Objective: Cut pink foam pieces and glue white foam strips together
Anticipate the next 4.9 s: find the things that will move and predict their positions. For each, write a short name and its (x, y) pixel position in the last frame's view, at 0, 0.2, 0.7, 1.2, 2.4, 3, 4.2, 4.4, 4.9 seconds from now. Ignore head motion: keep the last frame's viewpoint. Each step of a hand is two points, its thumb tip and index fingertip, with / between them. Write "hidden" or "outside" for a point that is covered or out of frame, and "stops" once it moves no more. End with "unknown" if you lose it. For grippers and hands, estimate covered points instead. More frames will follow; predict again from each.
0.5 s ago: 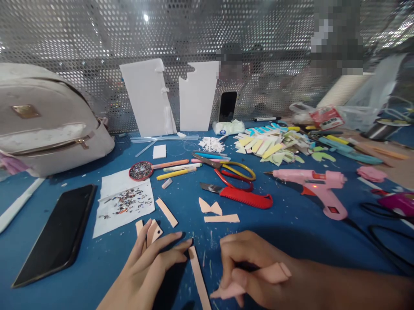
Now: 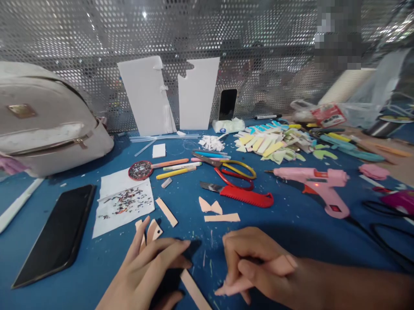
peach-pink marker pen: (256, 276) (262, 267) (235, 295) (245, 281) (272, 255) (281, 240) (266, 309) (258, 303) (258, 305)
pink foam strip: (195, 291) (199, 288) (188, 275) (187, 274) (193, 271) (190, 225) stops
pink foam strip: (166, 212) (166, 212) (166, 212) (166, 212) (166, 212) (171, 219) (203, 294) stops
left hand: (177, 276)/(186, 244) (178, 277)/(186, 244) (186, 293)/(187, 244) (187, 291)/(187, 242) (166, 255)/(181, 236) (179, 206)/(203, 185) (182, 305)/(199, 245) outside/(193, 237) outside/(190, 235)
right hand: (233, 261)/(243, 294) (239, 249)/(244, 283) (222, 309)/(215, 298) (225, 267)/(221, 276) (247, 235)/(248, 248) (264, 216)/(250, 229) (239, 302)/outside (234, 298)/(230, 308) (232, 306)/outside

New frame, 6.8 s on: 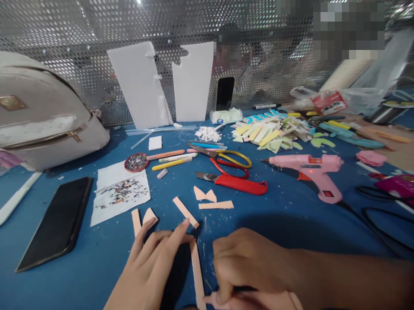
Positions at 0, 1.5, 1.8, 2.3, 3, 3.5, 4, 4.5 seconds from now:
peach-pink marker pen: (254, 302) (248, 301) (256, 307) (243, 292) (247, 283) (249, 293) (237, 268) (239, 266)
left hand: (200, 294)/(185, 222) outside/(186, 225) outside/(185, 225) outside/(184, 225) outside/(185, 224) (200, 308)/(186, 223) (200, 309)/(186, 223) outside/(186, 222)
right hand: (224, 292)/(226, 300) outside outside outside/(219, 302) (222, 292)/(222, 289) (222, 287)/(222, 293) (218, 269)/(214, 276) (220, 268)/(218, 277)

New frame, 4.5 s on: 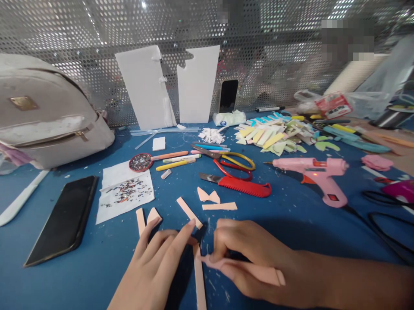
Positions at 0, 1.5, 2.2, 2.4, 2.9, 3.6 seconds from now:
peach-pink marker pen: (243, 268) (261, 246) (258, 246) (288, 268) (241, 274) (235, 271)
pink foam strip: (199, 277) (200, 274) (190, 290) (189, 298) (193, 281) (193, 278)
left hand: outside/(191, 223) (194, 309)/(195, 229) (165, 254)/(189, 220) (169, 254)/(187, 215) (168, 246)/(180, 207) (169, 244)/(180, 208)
right hand: (224, 269)/(223, 278) (240, 230)/(238, 249) (241, 242)/(220, 243) (246, 268)/(241, 266) (197, 273)/(230, 288) (194, 270)/(226, 284)

